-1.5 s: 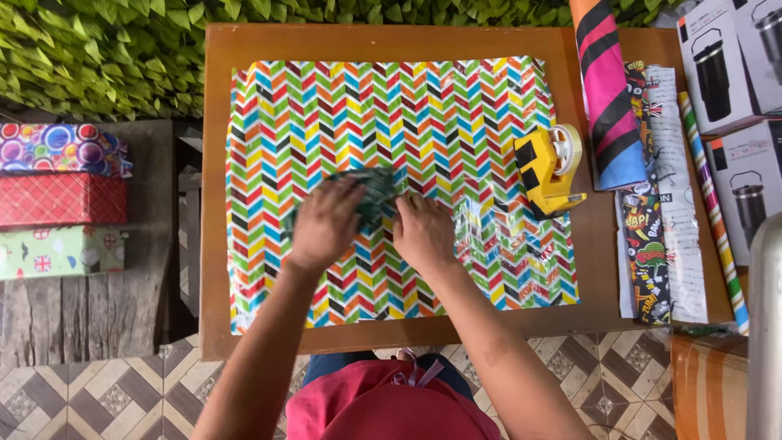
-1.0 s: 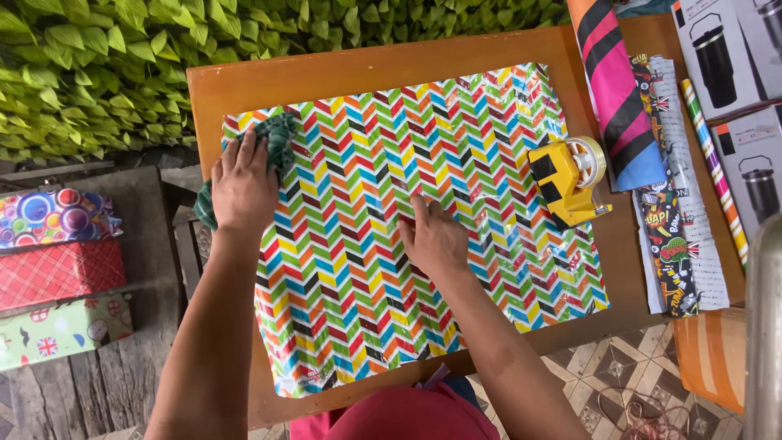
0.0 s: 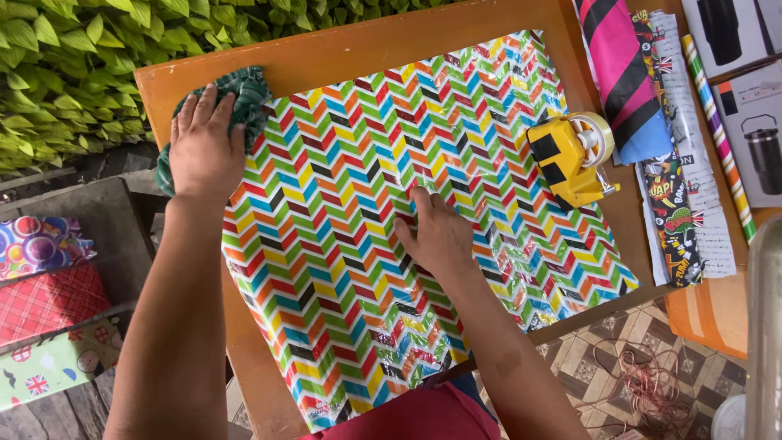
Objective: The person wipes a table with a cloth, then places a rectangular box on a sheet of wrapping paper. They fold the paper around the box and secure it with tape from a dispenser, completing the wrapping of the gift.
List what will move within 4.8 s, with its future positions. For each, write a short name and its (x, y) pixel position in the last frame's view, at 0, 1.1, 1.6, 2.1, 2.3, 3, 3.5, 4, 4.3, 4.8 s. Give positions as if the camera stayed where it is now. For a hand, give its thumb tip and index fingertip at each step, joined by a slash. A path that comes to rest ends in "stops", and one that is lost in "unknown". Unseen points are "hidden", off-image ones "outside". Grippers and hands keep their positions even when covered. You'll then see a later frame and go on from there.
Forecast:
green plaid cloth: (222, 120) (281, 226) (371, 269) (346, 280) (338, 283) (338, 277) stops
chevron wrapping paper sheet with white back: (409, 222) (409, 222) (409, 222) (437, 222) (436, 226) stops
yellow tape dispenser: (572, 159) (572, 159) (572, 159) (572, 159) (572, 159) (572, 159) (572, 159) (571, 160) (580, 157) (664, 138)
left hand: (240, 126)/(229, 92) (314, 231)/(287, 201) (336, 228)/(311, 202) (239, 225)/(214, 215) (242, 221)/(220, 217) (233, 219)/(215, 209) (440, 244)/(420, 212) (546, 253)/(528, 215) (574, 285)/(566, 232) (584, 296)/(588, 243)
right hand: (397, 219)/(417, 196) (399, 274)/(398, 234) (406, 274)/(405, 229) (385, 277)/(378, 253) (368, 279)/(364, 249) (370, 275)/(365, 245) (444, 243)/(443, 217) (576, 202)/(616, 181) (573, 196)/(597, 177) (634, 176)/(678, 162)

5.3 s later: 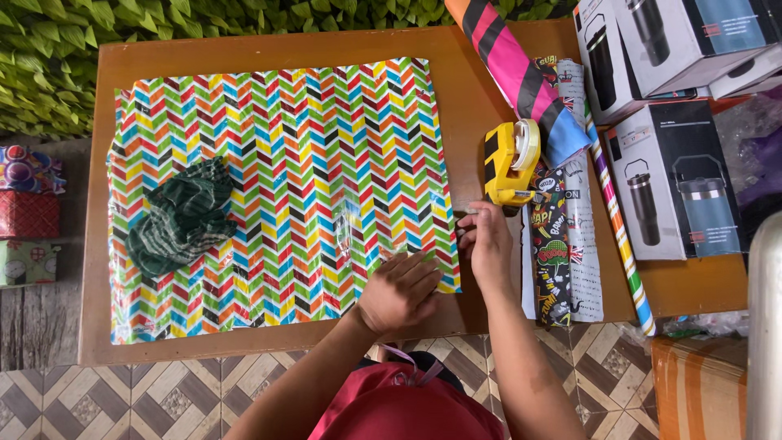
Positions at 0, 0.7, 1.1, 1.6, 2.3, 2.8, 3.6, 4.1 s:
green plaid cloth: (183, 218) (190, 214) (387, 277) (399, 299) (375, 207) (178, 215) (133, 300) (251, 223)
chevron wrapping paper sheet with white back: (281, 199) (283, 202) (298, 200) (272, 200) (296, 116) (187, 117) (247, 158) (270, 186)
left hand: (436, 293)/(438, 271) (198, 220)/(167, 209) (434, 307)/(398, 246) (403, 249)/(385, 241) (322, 148)/(308, 114) (85, 177)/(124, 140) (106, 261)/(105, 281) (240, 206)/(219, 188)
right hand: (481, 210)/(472, 206) (442, 237)/(442, 214) (457, 195)/(449, 164) (430, 208)/(431, 167) (387, 231)/(393, 224) (336, 239)/(336, 239) (356, 252)/(320, 248) (348, 270)/(337, 250)

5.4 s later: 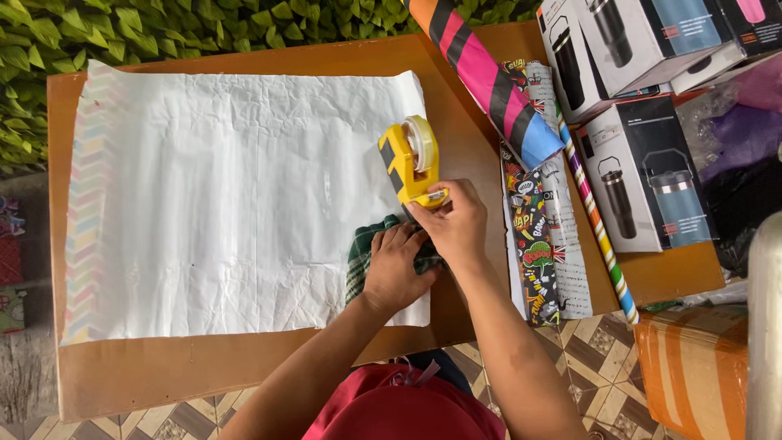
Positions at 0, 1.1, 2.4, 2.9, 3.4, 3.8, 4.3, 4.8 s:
green plaid cloth: (381, 251) (367, 262) (329, 249) (357, 253) (180, 297) (345, 268) (433, 249) (384, 248)
yellow tape dispenser: (412, 163) (428, 176) stops
pink, orange and black striped paper roll: (484, 76) (490, 49) (588, 167) stops
left hand: (437, 269)/(427, 232) (427, 245)/(400, 223) (347, 262)/(322, 216) (406, 278)/(412, 245) (213, 272)/(201, 249) (345, 249)/(346, 223) (353, 270)/(350, 246) (331, 265)/(330, 241)
right hand: (413, 205)/(432, 191) (512, 115)/(539, 74) (432, 278)/(419, 259) (420, 235)/(414, 218) (394, 257)/(396, 223) (392, 252)/(399, 222) (396, 269)/(405, 234) (361, 293)/(354, 254)

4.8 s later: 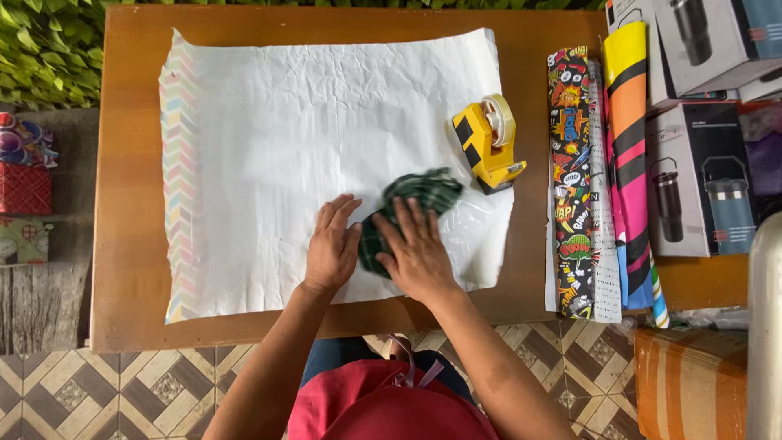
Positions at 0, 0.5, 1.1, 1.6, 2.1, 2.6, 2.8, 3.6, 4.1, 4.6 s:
green plaid cloth: (409, 214) (367, 142) (395, 66) (309, 51) (314, 99) (243, 83) (315, 167) (341, 182) (200, 193) (341, 196)
left hand: (356, 224)/(357, 200) (350, 183)/(350, 154) (392, 90)/(380, 48) (327, 93)/(325, 53) (319, 138)/(317, 97) (246, 114)/(236, 100) (320, 198)/(320, 164) (354, 211)/(353, 180) (220, 205)/(203, 186) (351, 222)/(342, 190)
right hand: (380, 257)/(378, 216) (368, 177)/(363, 135) (404, 143)/(421, 117) (390, 157)/(408, 124) (318, 163)/(345, 121) (329, 164)/(347, 125) (350, 159)/(354, 123) (380, 177)/(401, 137) (351, 178)/(369, 139) (381, 158)/(378, 138)

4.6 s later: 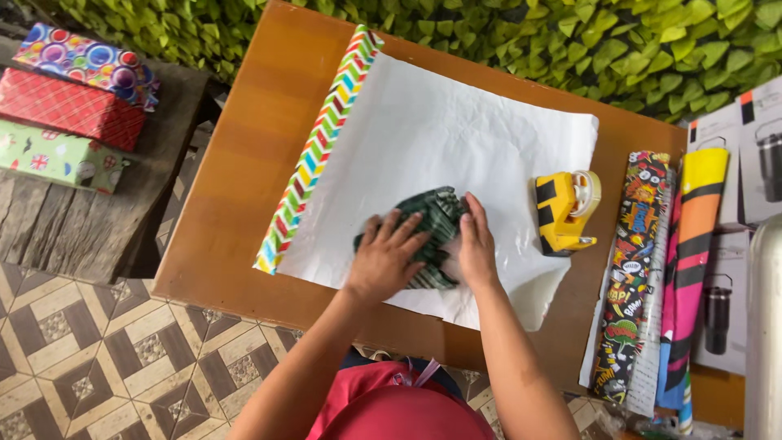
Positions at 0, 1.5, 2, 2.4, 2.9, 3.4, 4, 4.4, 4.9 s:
green plaid cloth: (418, 236) (425, 223) (433, 196) (443, 177) (443, 177) (425, 158) (472, 186) (514, 214) (503, 222)
chevron wrapping paper sheet with white back: (434, 193) (434, 193) (434, 193) (434, 193) (411, 161) (406, 125) (417, 137) stops
left hand: (421, 264)/(425, 232) (420, 250)/(427, 222) (450, 237)/(457, 199) (471, 255)/(457, 219) (414, 285)/(430, 245) (386, 222)/(391, 212) (422, 235)/(418, 220) (409, 231)/(409, 219) (406, 237)/(407, 216)
right hand: (467, 217)/(468, 198) (473, 260)/(491, 238) (453, 273)/(484, 247) (444, 339)/(449, 298) (440, 267)/(436, 232) (467, 185)/(461, 159) (475, 215)/(472, 195) (509, 236)/(516, 215) (496, 245)/(503, 224)

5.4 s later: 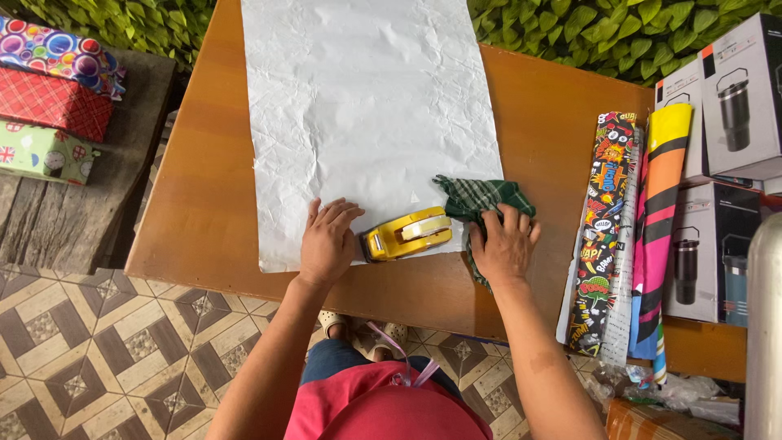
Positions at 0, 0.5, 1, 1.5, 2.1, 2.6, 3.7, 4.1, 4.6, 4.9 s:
green plaid cloth: (486, 208) (462, 199) (498, 215) (480, 215) (442, 156) (468, 187) (482, 194) (485, 194) (496, 215) (529, 232)
left hand: (351, 231)/(364, 209) (389, 266)/(379, 222) (387, 266)/(377, 221) (388, 264)/(379, 221) (390, 265)/(381, 222) (387, 263)/(379, 221) stops
right hand: (473, 227)/(485, 216) (445, 201)/(457, 196) (490, 213)/(501, 204) (465, 224)/(471, 204) (434, 180)/(429, 153) (461, 213)/(461, 189) (462, 216)/(456, 189) (466, 205)/(465, 185) (470, 232)/(470, 203) (508, 239)/(516, 221)

